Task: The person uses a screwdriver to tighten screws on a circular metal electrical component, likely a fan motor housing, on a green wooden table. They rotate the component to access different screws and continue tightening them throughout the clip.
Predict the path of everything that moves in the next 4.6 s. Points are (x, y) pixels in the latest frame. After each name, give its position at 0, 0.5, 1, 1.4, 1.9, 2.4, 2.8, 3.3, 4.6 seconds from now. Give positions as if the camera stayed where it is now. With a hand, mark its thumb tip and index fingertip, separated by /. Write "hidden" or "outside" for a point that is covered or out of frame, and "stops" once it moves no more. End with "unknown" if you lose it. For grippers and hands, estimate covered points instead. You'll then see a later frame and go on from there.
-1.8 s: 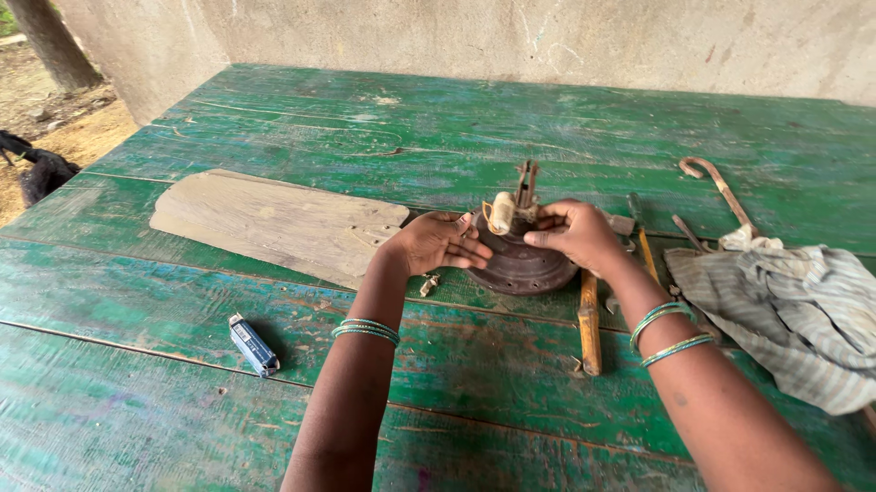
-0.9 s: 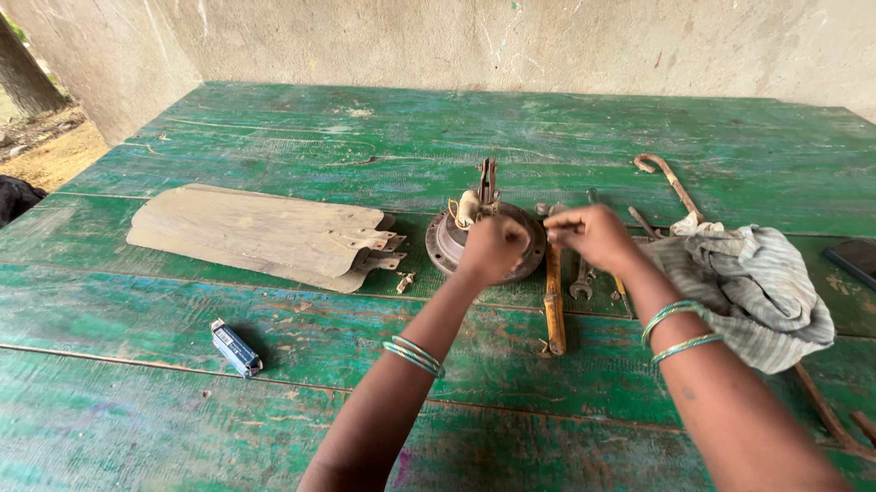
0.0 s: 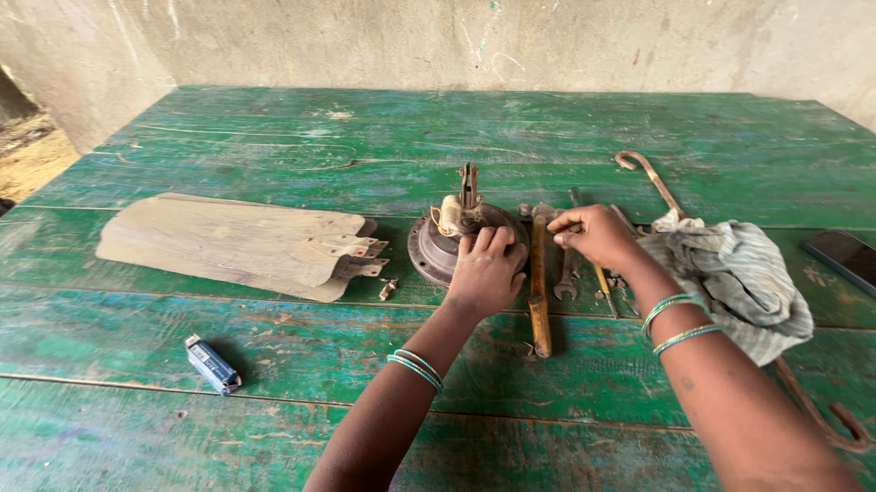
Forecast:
green-handled yellow screwdriver: (591, 251) (591, 251) (591, 251) (591, 251) (587, 243) (612, 219) (608, 185) (583, 130) (564, 135)
left hand: (521, 278)/(520, 249) (520, 275)/(513, 245) (515, 279)/(508, 238) (518, 278)/(515, 237) (520, 278)/(518, 247) (519, 278)/(517, 247) (519, 278)/(517, 247) (517, 279)/(515, 247) (518, 277)/(503, 229)
right hand: (556, 239)/(549, 229) (541, 244)/(535, 233) (533, 252)/(524, 245) (541, 241)/(545, 237) (591, 253)/(607, 255) (618, 228)/(626, 231) (608, 205)/(614, 212) (568, 177)/(569, 179) (554, 181)/(559, 182)

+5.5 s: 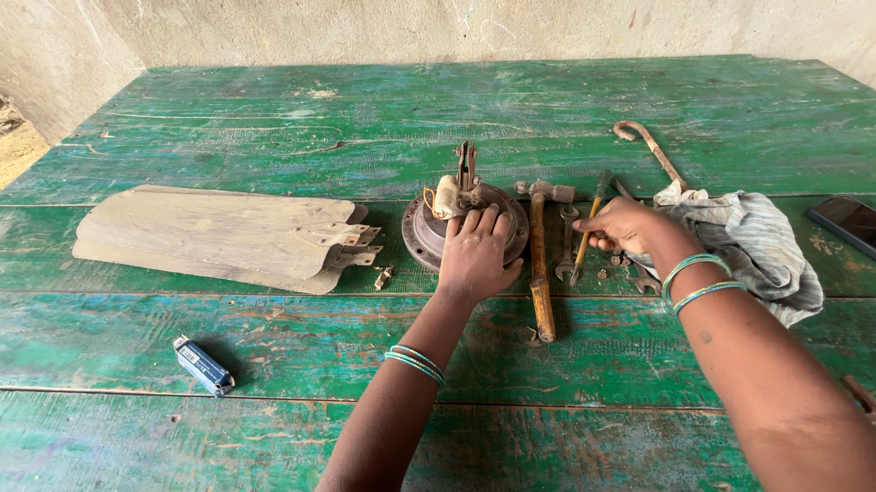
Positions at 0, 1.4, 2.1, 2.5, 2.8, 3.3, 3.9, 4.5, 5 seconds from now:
right hand: (577, 224)/(586, 232) (658, 247)/(652, 240) (684, 224)/(678, 224) (661, 218)/(686, 215) (654, 232)/(666, 225) (620, 269)/(615, 252) (614, 237)/(607, 234) (595, 260)/(592, 246) (597, 241)/(590, 231)

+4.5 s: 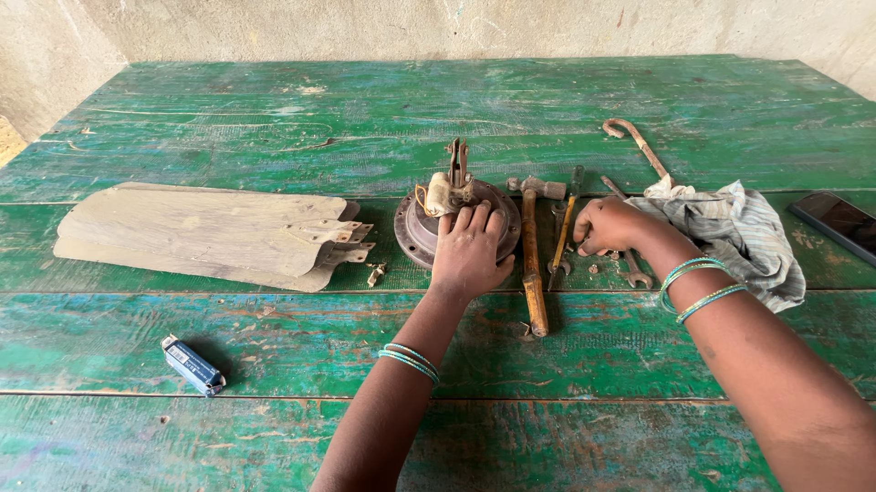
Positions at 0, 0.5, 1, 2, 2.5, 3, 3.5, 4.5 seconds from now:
green-handled yellow screwdriver: (568, 220) (568, 220) (568, 220) (587, 147) (568, 122) (566, 129) (548, 126) (555, 130)
right hand: (585, 256)/(581, 242) (586, 236)/(579, 227) (590, 202)/(578, 193) (575, 162)/(576, 164) (545, 154)/(548, 143) (539, 166)/(543, 158) (528, 170)/(533, 159) (530, 185)/(535, 179)

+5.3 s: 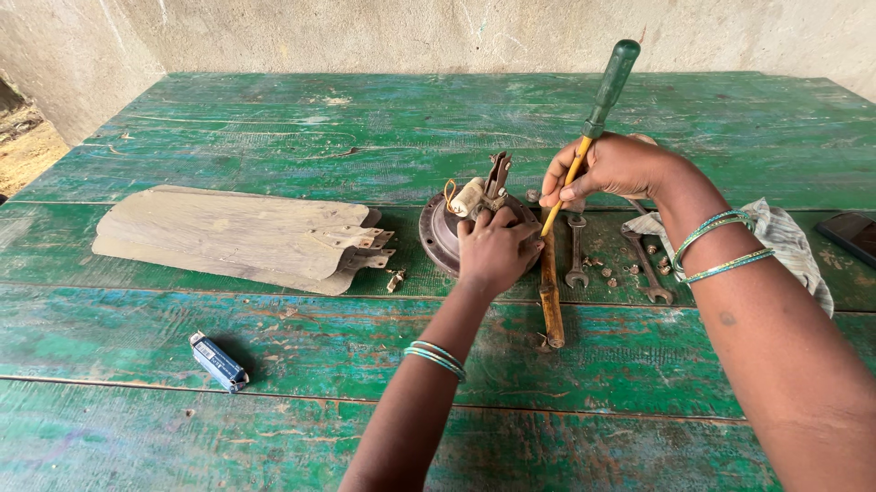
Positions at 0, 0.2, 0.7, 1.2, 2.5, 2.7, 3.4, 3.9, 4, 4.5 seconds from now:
green-handled yellow screwdriver: (584, 145) (584, 145) (576, 146) (576, 131) (554, 148) (552, 149) (539, 150) (568, 151) (596, 152) (574, 155)
left hand: (540, 247)/(537, 229) (538, 247)/(537, 243) (539, 242)/(536, 233) (533, 247)/(534, 230) (533, 265)/(519, 257) (534, 257)/(523, 253) (516, 295)/(521, 235) (513, 288)/(524, 228) (514, 286)/(526, 227) (521, 275)/(524, 231)
right hand: (564, 201)/(548, 196) (565, 200)/(556, 196) (560, 184)/(569, 176) (557, 169)/(561, 168) (527, 184)/(547, 187) (540, 191)/(536, 187) (523, 201)/(525, 193) (533, 198)/(555, 192) (548, 195)/(575, 198) (532, 205)/(539, 201)

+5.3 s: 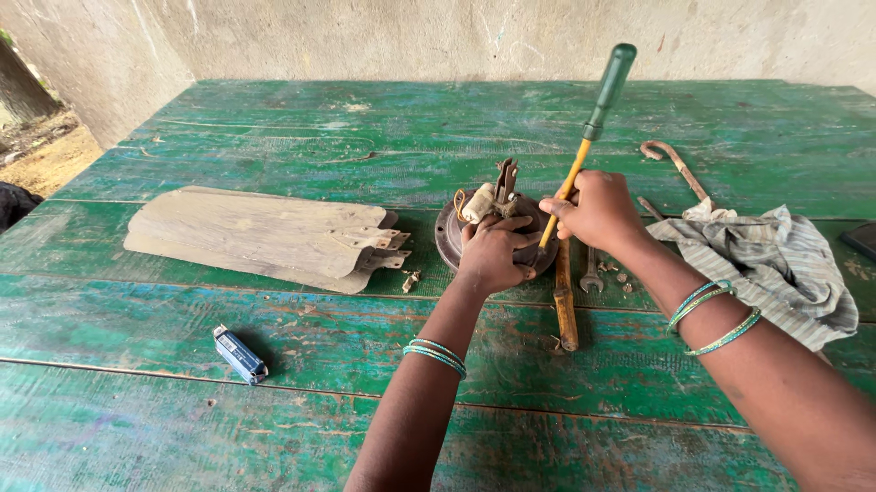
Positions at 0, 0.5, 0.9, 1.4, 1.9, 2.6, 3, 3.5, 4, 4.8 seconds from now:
green-handled yellow screwdriver: (583, 150) (557, 152) (577, 149) (597, 157) (606, 171) (608, 164) (699, 158) (695, 163) (728, 156) (675, 147)
left hand: (531, 279)/(539, 240) (532, 274)/(533, 242) (534, 273)/(543, 239) (524, 293)/(529, 270) (534, 279)/(533, 266) (542, 272)/(539, 262) (542, 265)/(538, 257) (543, 278)/(541, 243) (622, 284)/(616, 277) (525, 222)/(531, 219)
right hand: (542, 205)/(560, 206) (539, 216)/(541, 214) (544, 198)/(555, 203) (551, 210)/(564, 212) (564, 225)/(561, 219) (571, 213)/(572, 209) (612, 175)/(612, 171) (620, 181)/(621, 179) (647, 169)/(651, 167) (600, 177)/(606, 177)

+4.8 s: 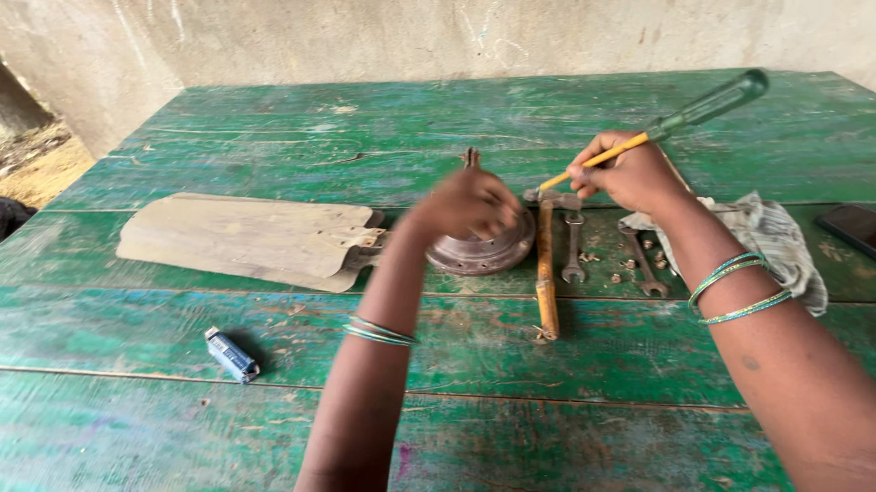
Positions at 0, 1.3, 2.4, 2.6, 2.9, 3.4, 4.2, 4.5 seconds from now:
green-handled yellow screwdriver: (643, 138) (612, 164) (615, 169) (594, 171) (567, 171) (549, 171) (538, 163) (522, 163)
left hand: (501, 215)/(508, 211) (446, 245)/(432, 257) (466, 252)/(459, 258) (467, 278)/(458, 261) (458, 278)/(429, 211) (464, 272)/(435, 202) (431, 237)/(431, 242) (428, 241)/(432, 244)
right hand: (573, 169)/(579, 169) (546, 189)/(550, 187) (547, 199)/(548, 195) (529, 214)/(531, 211) (512, 220)/(516, 217) (502, 220)/(506, 218) (498, 223)/(499, 221) (486, 223)/(494, 219)

